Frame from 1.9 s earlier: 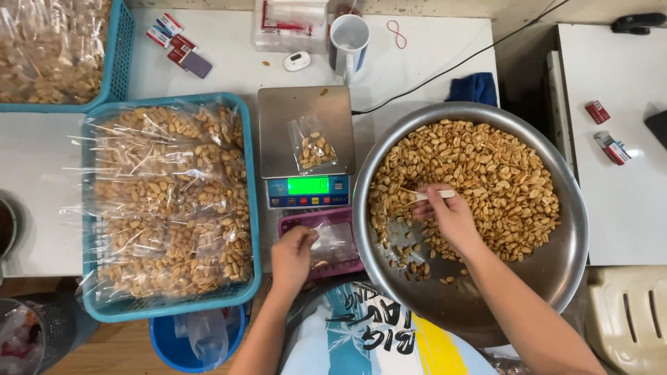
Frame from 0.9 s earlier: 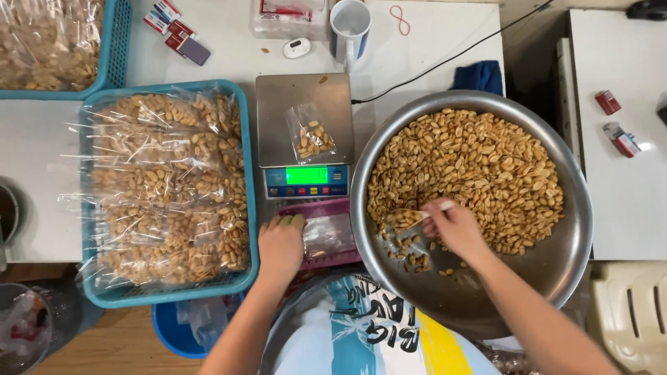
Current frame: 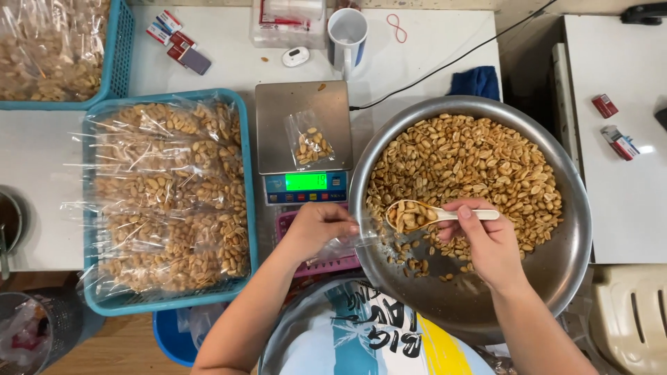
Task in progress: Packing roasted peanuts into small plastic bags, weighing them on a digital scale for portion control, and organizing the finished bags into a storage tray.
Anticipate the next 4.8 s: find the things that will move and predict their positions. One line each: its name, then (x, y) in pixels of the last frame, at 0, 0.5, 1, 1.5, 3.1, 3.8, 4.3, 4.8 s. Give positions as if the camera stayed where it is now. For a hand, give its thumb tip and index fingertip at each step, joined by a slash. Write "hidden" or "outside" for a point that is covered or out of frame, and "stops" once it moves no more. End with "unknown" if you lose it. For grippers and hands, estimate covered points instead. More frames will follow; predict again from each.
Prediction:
white plastic spoon: (440, 215) (459, 209) (407, 189) (447, 208) (465, 221) (469, 208) (458, 209) (447, 211)
small clear peanut bag: (310, 140) (310, 140) (310, 140) (310, 140) (286, 126) (115, 221) (138, 191) (91, 227)
small clear peanut bag: (357, 235) (389, 219) (313, 202) (367, 219) (315, 150) stops
left hand: (359, 230)/(357, 224) (383, 219)/(382, 220) (308, 212)/(309, 213) (359, 224)/(357, 218) (305, 119)/(289, 111) (123, 224)/(128, 206) (167, 198)/(164, 191) (140, 211)/(141, 215)
right hand: (463, 207)/(446, 208) (478, 203)/(463, 203) (414, 181)/(408, 185) (472, 198)/(456, 199) (481, 230)/(475, 221) (476, 209)/(477, 204) unknown

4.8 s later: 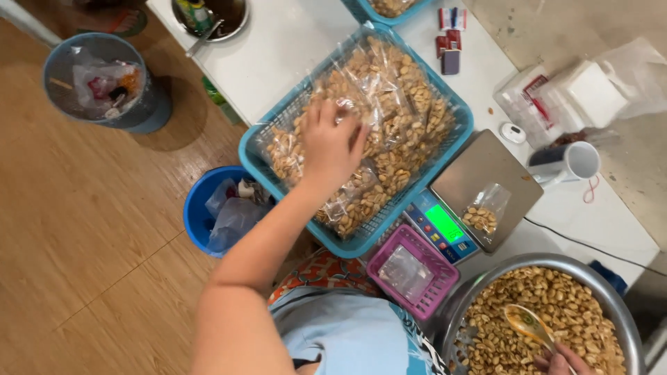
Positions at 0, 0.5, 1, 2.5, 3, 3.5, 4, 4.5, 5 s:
white plastic spoon: (534, 352) (529, 346) (507, 337) (523, 330) (542, 351) (552, 358) (563, 356) (519, 327) outside
small clear peanut bag: (349, 112) (389, 121) (398, 125) hidden hidden hidden hidden hidden hidden
small clear peanut bag: (485, 210) (485, 210) (485, 210) (485, 210) (485, 210) (485, 210) (485, 210) (538, 210) (529, 331)
small clear peanut bag: hidden hidden hidden (499, 256) (522, 311) (584, 346) (532, 225) (635, 264) (635, 264)
left hand: (369, 131)/(359, 131) (389, 151)/(374, 138) (382, 144)/(390, 124) (444, 237)/(448, 239) (479, 288)/(477, 283) (543, 363)/(552, 335) (504, 208)/(493, 203) (530, 214)/(536, 203) (516, 350)/(553, 318)

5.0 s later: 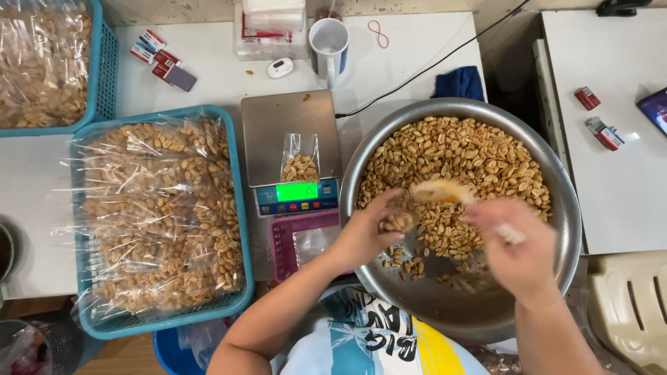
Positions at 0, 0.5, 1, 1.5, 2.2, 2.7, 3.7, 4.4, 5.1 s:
white plastic spoon: (469, 202) (466, 205) (415, 228) (424, 242) (451, 245) (409, 212) (447, 212) (421, 226) (423, 251)
small clear peanut bag: (397, 216) (301, 160) (294, 158) (294, 158) (294, 158) (255, 108) (388, 218) (299, 154) (299, 154)
small clear peanut bag: (300, 159) (300, 159) (290, 130) (399, 218) (368, 212) (292, 157) (292, 157) (275, 112) (399, 228)
left hand: (400, 240)/(402, 188) (307, 152)/(309, 150) (285, 143)/(272, 125) (401, 227)/(404, 212) (367, 198)/(379, 195) (254, 120)/(250, 109) (398, 237)/(391, 188) (270, 130)/(241, 110) (401, 224)/(411, 211)
right hand: (482, 221)/(475, 209) (475, 223)/(470, 216) (421, 238)/(414, 229) (420, 236)/(408, 222) (452, 238)/(450, 207) (409, 216)/(407, 211) (459, 234)/(450, 226) (428, 240)/(421, 231) (420, 244)/(408, 226)

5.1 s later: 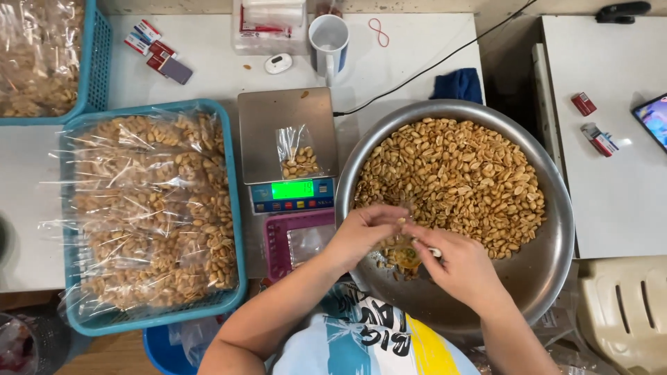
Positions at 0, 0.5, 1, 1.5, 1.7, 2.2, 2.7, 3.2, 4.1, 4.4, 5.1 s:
white plastic spoon: (420, 255) (428, 258) (437, 241) (445, 241) (455, 223) (435, 206) (421, 219) (400, 206) (431, 222) (443, 218) (477, 210)
small clear peanut bag: (297, 153) (297, 153) (297, 153) (202, 114) (113, 202) (167, 200) hidden hidden hidden hidden hidden
small clear peanut bag: (397, 231) (400, 229) (363, 198) (292, 145) stops
small clear peanut bag: hidden hidden hidden hidden hidden hidden hidden hidden (341, 239) (370, 223) (308, 151)
left hand: (399, 227)/(409, 214) (408, 221)/(412, 222) (359, 181)/(368, 186) (207, 139)/(215, 122) (105, 219)/(100, 195) (180, 218)/(176, 204) (255, 225)/(252, 223) (312, 237)/(312, 238) (340, 227)/(337, 228) (359, 224)/(353, 224) (306, 138)/(319, 149)
right hand: (418, 247)/(406, 229) (431, 243)/(415, 225) (436, 234)/(436, 204) (450, 235)/(452, 207) (455, 221)/(458, 207) (432, 206)/(436, 197) (416, 207)/(434, 221) (400, 198)/(399, 212) (447, 215)/(437, 216) (457, 212)/(444, 212) (487, 231)/(483, 223)

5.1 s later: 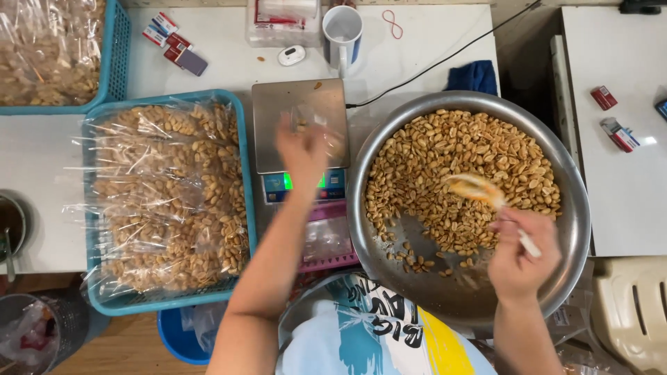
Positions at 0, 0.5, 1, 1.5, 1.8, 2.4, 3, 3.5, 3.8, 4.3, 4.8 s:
white plastic spoon: (497, 203) (452, 215) (423, 219) (423, 208) (414, 184) (435, 210) (441, 214) (486, 208) (446, 219) (435, 241) (450, 247)
small clear peanut bag: (307, 125) (140, 163) (122, 231) hidden hidden hidden hidden hidden hidden hidden hidden
small clear peanut bag: (325, 143) (311, 141) (311, 141) (311, 141) (311, 141) (311, 141) (311, 141) (311, 141) (280, 101) (392, 195) (419, 231)
small clear peanut bag: hidden hidden hidden hidden hidden (327, 222) (405, 214) (327, 150) (310, 146) stops
left hand: (323, 130)/(336, 141) (136, 182)/(155, 167) (106, 232)/(92, 229) (313, 236)/(313, 226) (325, 232)/(325, 232) (327, 218)/(325, 215) (402, 231)/(402, 213) (332, 136)/(330, 144) (290, 116)/(289, 112) (403, 199)/(396, 175) (430, 221)/(431, 219)
right hand: (508, 225)/(503, 216) (464, 222)/(459, 216) (433, 220)/(431, 211) (420, 205)/(423, 209) (421, 178)/(416, 182) (455, 201)/(444, 204) (452, 215)/(442, 212) (495, 224)/(489, 218) (454, 228)/(448, 223) (434, 234)/(431, 225) (446, 240)/(435, 213)

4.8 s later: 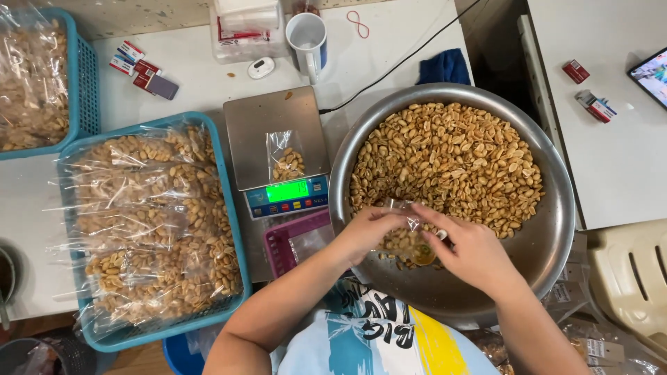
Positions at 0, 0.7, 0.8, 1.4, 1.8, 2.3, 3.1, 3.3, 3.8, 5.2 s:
white plastic spoon: (431, 243) (429, 238) (427, 236) (405, 230) (403, 203) (410, 195) (404, 197) (396, 191) (404, 203) (421, 212)
small clear peanut bag: (401, 229) (288, 164) stops
small clear peanut bag: (286, 157) (234, 123) (176, 144) (100, 317) (105, 320) stops
small clear peanut bag: hidden hidden hidden hidden hidden hidden hidden hidden (294, 225) (380, 218)
left hand: (411, 219)/(412, 216) (226, 139)/(235, 130) (174, 161)/(187, 151) (99, 316)/(83, 315) (285, 269)/(289, 262) (319, 249)/(317, 225) (316, 248)/(314, 252) (319, 245)/(318, 245) (279, 234)/(286, 242) (365, 229)/(364, 216)
right hand: (427, 236)/(414, 210) (429, 235)/(426, 205) (429, 234)/(424, 208) (409, 231)/(411, 228) (405, 191)/(412, 199) (417, 188)/(415, 203) (414, 188)/(406, 191) (399, 185)/(391, 190) (418, 195)/(409, 196) (433, 209)/(421, 206)

